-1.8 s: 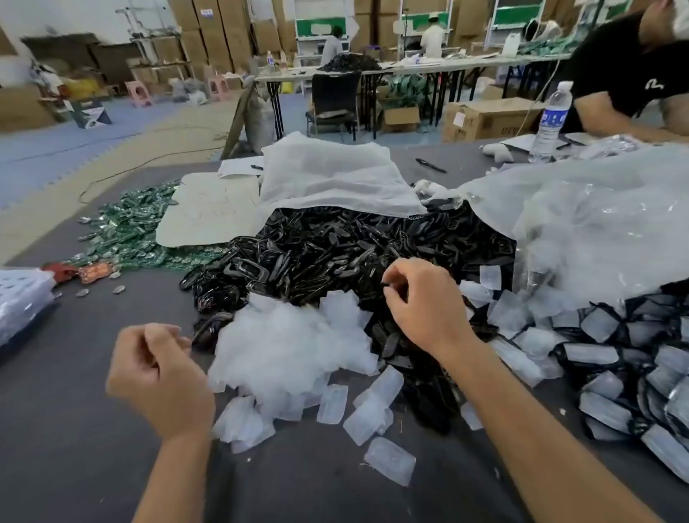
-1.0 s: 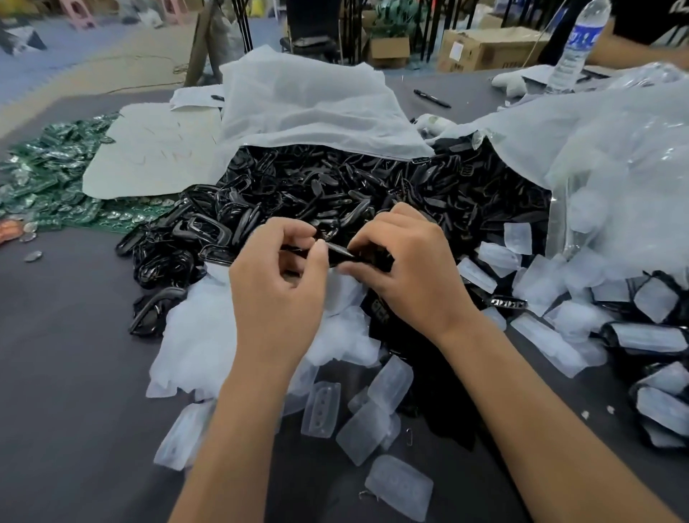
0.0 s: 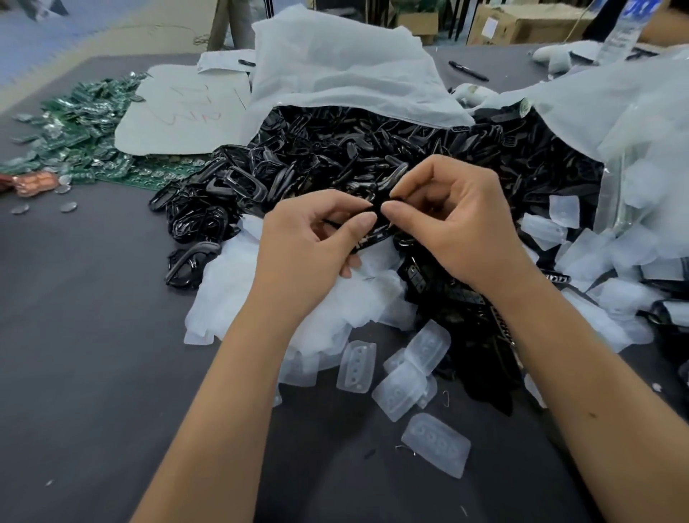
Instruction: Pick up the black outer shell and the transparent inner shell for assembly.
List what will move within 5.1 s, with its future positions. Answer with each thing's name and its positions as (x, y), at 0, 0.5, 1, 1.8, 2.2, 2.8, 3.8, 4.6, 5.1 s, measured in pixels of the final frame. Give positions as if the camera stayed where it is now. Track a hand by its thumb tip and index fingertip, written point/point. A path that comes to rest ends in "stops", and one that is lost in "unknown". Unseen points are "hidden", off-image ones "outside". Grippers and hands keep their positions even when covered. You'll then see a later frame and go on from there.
black outer shell: (364, 219) (373, 214) (367, 222) (367, 212) (378, 220) (384, 231) (381, 231) (383, 239) (389, 244)
black button insert: hidden hidden hidden (399, 225) (399, 223) (388, 230) (384, 231) (386, 239) (393, 246)
left hand: (365, 219)/(368, 211) (361, 211)/(360, 217) (342, 237)/(368, 209) (358, 224)/(366, 206) (362, 226)/(375, 211) (360, 229)/(379, 218) (361, 229)/(384, 218) (377, 243)/(393, 225) (382, 236)/(390, 223)
right hand: (384, 206)/(399, 201) (397, 287)/(408, 265) (401, 253)/(406, 234) (423, 224)/(422, 246) (408, 223)/(415, 225) (404, 219)/(410, 220) (399, 221)/(411, 230) (397, 242)/(399, 237) (430, 199)/(406, 240)

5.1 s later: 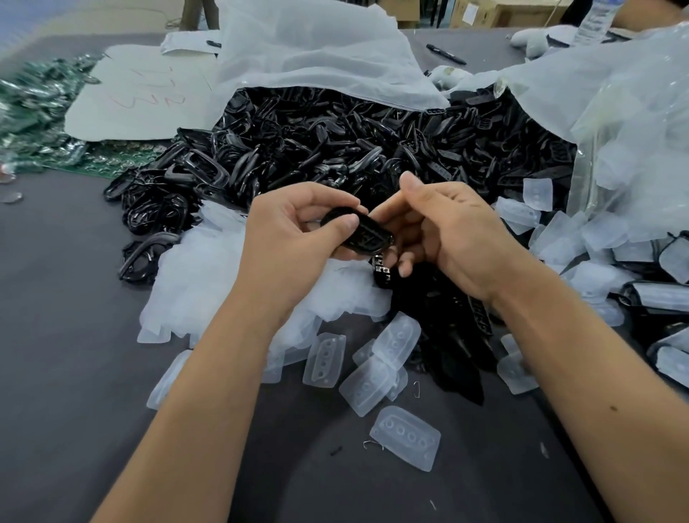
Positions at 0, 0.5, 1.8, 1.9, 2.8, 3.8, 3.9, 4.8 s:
black outer shell: (357, 231) (350, 225) (333, 201) (331, 197) (334, 201) (335, 206) (336, 206) (333, 194)
transparent inner shell: hidden hidden hidden hidden (383, 225) (400, 195) (406, 203) (394, 197)
left hand: (350, 223)/(357, 208) (341, 221)/(352, 208) (332, 197)/(335, 216) (325, 191)/(331, 203) (325, 187)/(328, 198) (329, 196)/(322, 214) (329, 197)/(322, 215) (328, 183)/(334, 190)
right hand: (398, 182)/(374, 226) (355, 256)/(358, 230) (360, 199)/(356, 202) (370, 193)/(368, 200) (392, 204)/(392, 214) (393, 215)/(408, 190) (386, 217)/(394, 190) (380, 203)/(395, 201)

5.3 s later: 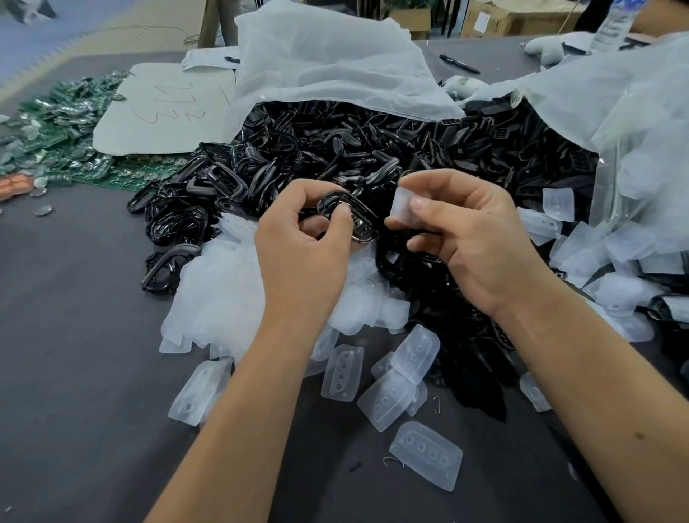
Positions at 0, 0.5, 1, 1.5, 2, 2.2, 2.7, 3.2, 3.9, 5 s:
black outer shell: (349, 216) (348, 217) (359, 222) (358, 224) (359, 224) (359, 222) (374, 223) (385, 244) (373, 222) (387, 230)
transparent inner shell: (407, 207) (381, 208) (368, 223) (366, 229) (364, 227) (366, 226) (384, 228) (389, 250) (376, 230) (391, 225)
left hand: (340, 206)/(343, 199) (346, 206)/(348, 201) (325, 204)/(355, 208) (327, 204)/(354, 205) (327, 204)/(354, 204) (328, 200)/(356, 200) (363, 219)/(367, 203) (362, 222)/(381, 214) (358, 219)/(355, 217) (382, 229)/(379, 216)
right hand: (411, 207)/(404, 189) (383, 205)/(395, 193) (367, 211)/(377, 208) (363, 215)/(372, 215) (366, 215)/(380, 220) (367, 216)/(383, 218) (381, 219)/(389, 226) (383, 244)/(383, 255) (386, 227)/(387, 227) (396, 204)/(402, 207)

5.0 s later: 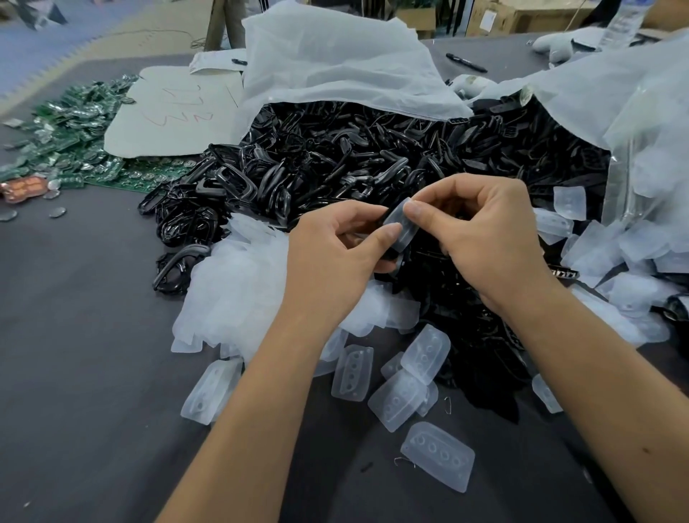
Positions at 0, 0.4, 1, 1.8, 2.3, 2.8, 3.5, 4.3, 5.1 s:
left hand: (392, 229)/(388, 216) (395, 234)/(392, 218) (389, 235)/(395, 222) (381, 225)/(390, 227) (379, 224)/(390, 228) (373, 225)/(388, 223) (369, 222)/(387, 217) (368, 220)/(386, 215) (377, 232)/(386, 221)
right hand: (406, 204)/(412, 207) (406, 198)/(413, 207) (404, 206)/(421, 207) (408, 212)/(408, 205) (414, 209)/(405, 209) (409, 212)/(402, 213) (407, 212)/(396, 214) stops

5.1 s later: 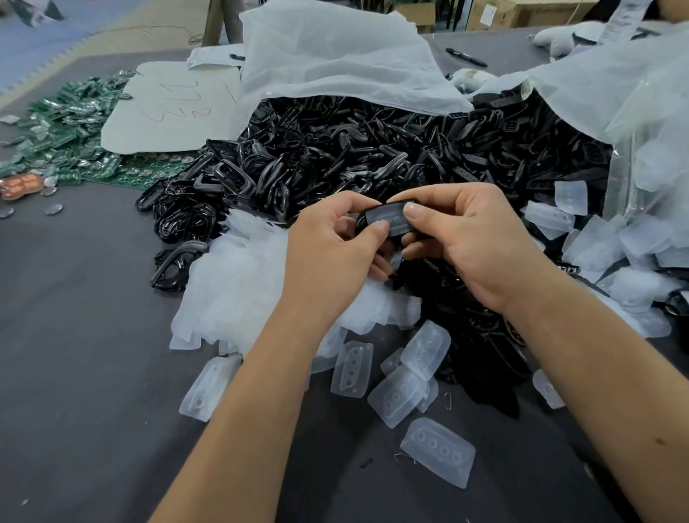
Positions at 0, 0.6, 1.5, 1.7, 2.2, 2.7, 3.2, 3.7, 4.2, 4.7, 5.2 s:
black outer shell: (388, 219) (388, 220) (387, 228) (386, 224) (392, 217) (396, 226) (398, 225) (395, 226) (392, 204) (383, 216) (386, 220)
left hand: (376, 227)/(385, 216) (377, 228)/(384, 216) (379, 226)/(389, 227) (369, 217)/(384, 223) (362, 193)/(384, 210) (366, 194)/(380, 222) (373, 201)/(384, 215) (373, 210)/(387, 206) (345, 171)/(381, 213) (381, 221)/(382, 207) (378, 228)/(392, 209)
right hand: (409, 211)/(391, 208) (413, 207)/(391, 206) (399, 219)/(409, 206) (397, 237)/(397, 222) (409, 223)/(409, 219) (417, 223)/(400, 198) (422, 224)/(408, 203) (419, 230)/(406, 219) (415, 202)/(404, 190) (431, 185)/(424, 185) (404, 205)/(403, 201)

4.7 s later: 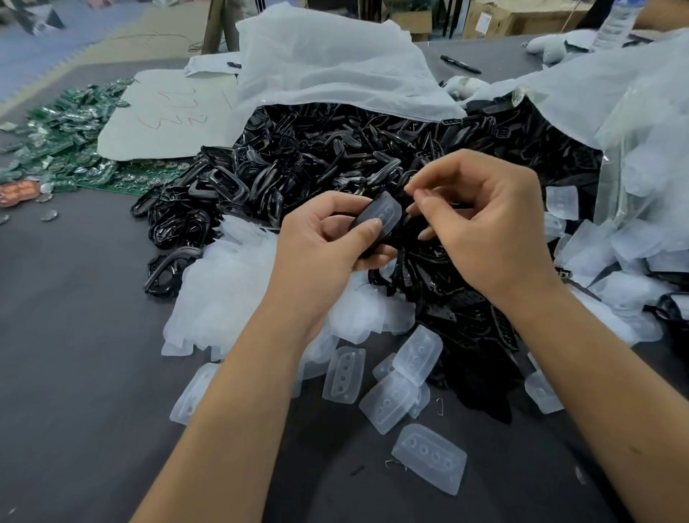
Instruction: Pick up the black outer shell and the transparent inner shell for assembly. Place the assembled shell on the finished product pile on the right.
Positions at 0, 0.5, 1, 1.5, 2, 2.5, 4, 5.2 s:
black outer shell: (376, 222) (378, 226) (381, 228) (380, 228) (375, 212) (381, 207) (665, 223) hidden
transparent inner shell: (378, 217) (379, 224) (382, 227) (382, 228) (384, 217) (387, 205) hidden hidden
left hand: (373, 227)/(375, 213) (370, 234)/(384, 215) (368, 239)/(392, 215) (371, 233)/(382, 220) (369, 231)/(377, 213) (371, 224)/(381, 196) (657, 213)/(637, 206) (375, 244)/(372, 234)
right hand: (423, 191)/(416, 191) (396, 211)/(395, 206) (398, 212)/(393, 212) (409, 211)/(386, 212) (401, 216)/(410, 208) (402, 204)/(401, 203) (659, 215)/outside (392, 255)/(393, 228)

